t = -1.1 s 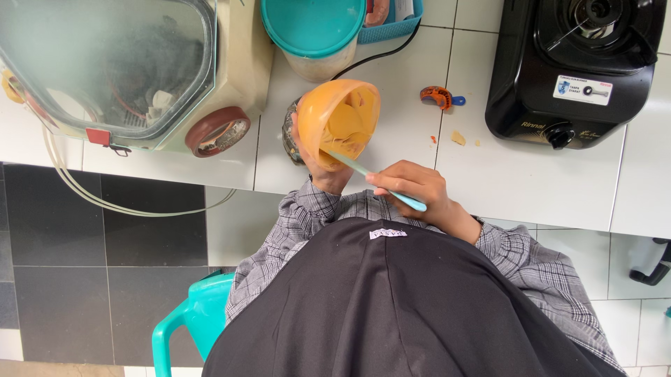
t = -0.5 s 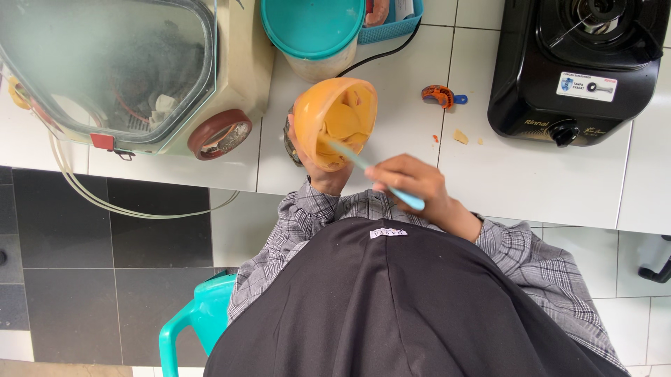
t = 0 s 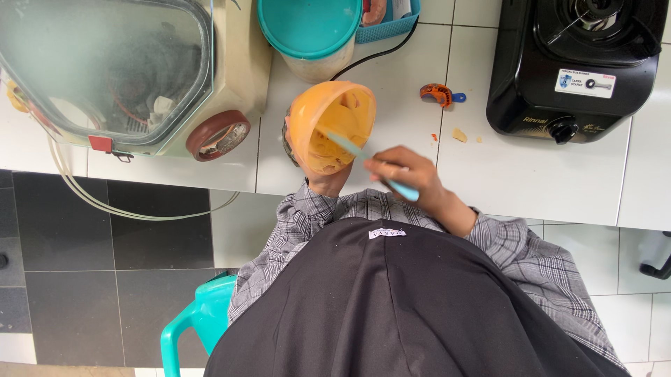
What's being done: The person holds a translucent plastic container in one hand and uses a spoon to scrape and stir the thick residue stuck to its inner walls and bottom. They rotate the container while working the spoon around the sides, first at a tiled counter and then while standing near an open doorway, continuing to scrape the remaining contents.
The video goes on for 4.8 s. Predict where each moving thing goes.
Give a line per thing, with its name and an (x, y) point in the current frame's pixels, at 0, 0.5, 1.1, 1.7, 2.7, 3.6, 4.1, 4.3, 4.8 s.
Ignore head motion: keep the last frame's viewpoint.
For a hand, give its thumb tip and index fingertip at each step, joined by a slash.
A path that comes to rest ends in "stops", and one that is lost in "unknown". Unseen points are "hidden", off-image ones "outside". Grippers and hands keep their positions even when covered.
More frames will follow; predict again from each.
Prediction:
orange mixing bowl: (332, 127) (334, 126) (339, 118) (335, 110) (336, 114) (348, 119) (366, 121) (358, 122) (359, 121)
light blue spatula: (367, 163) (372, 164) (378, 181) (382, 163) (371, 172) (396, 128) (439, 98) (426, 116) (423, 116)
left hand: (288, 121)/(318, 98) (289, 119)/(324, 98) (291, 116)/(314, 88) (301, 118)/(321, 93) (290, 112)/(325, 93) (304, 114)/(341, 99) (316, 111)/(365, 104) (308, 115)/(335, 90) (309, 106)/(351, 87)
right hand: (370, 179)/(364, 166) (376, 180)/(372, 167) (378, 190)/(376, 180) (381, 173)/(379, 163) (371, 182)/(370, 171) (401, 141)/(400, 129) (434, 108)/(433, 95) (427, 120)/(423, 113) (419, 127)/(419, 112)

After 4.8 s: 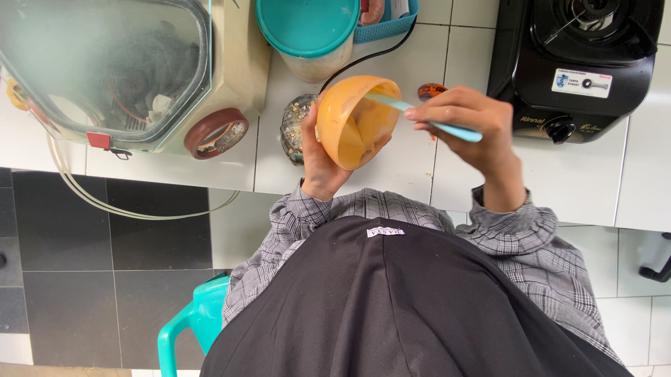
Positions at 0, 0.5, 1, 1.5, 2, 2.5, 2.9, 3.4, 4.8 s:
orange mixing bowl: (358, 120) (340, 116) (343, 118) (359, 122) (369, 128) (375, 132) (371, 131) (366, 126) (348, 126)
light blue spatula: (421, 115) (398, 140) (389, 143) (409, 131) (413, 154) (428, 152) (434, 144) (414, 146) (396, 161)
left hand: (308, 106)/(350, 87) (289, 119)/(316, 87) (289, 116)/(337, 93) (309, 109)/(362, 96) (318, 112)/(374, 105) (320, 114)/(378, 108) (318, 114)/(372, 108) (313, 116)/(363, 102) (295, 121)/(341, 98)
right hand: (417, 126)/(417, 111) (410, 140)/(403, 138) (394, 149)/(391, 138) (406, 148)/(403, 132) (416, 167)/(409, 151) (427, 164)/(421, 149) (431, 153)/(429, 140) (420, 156)/(417, 140) (396, 175)/(394, 159)

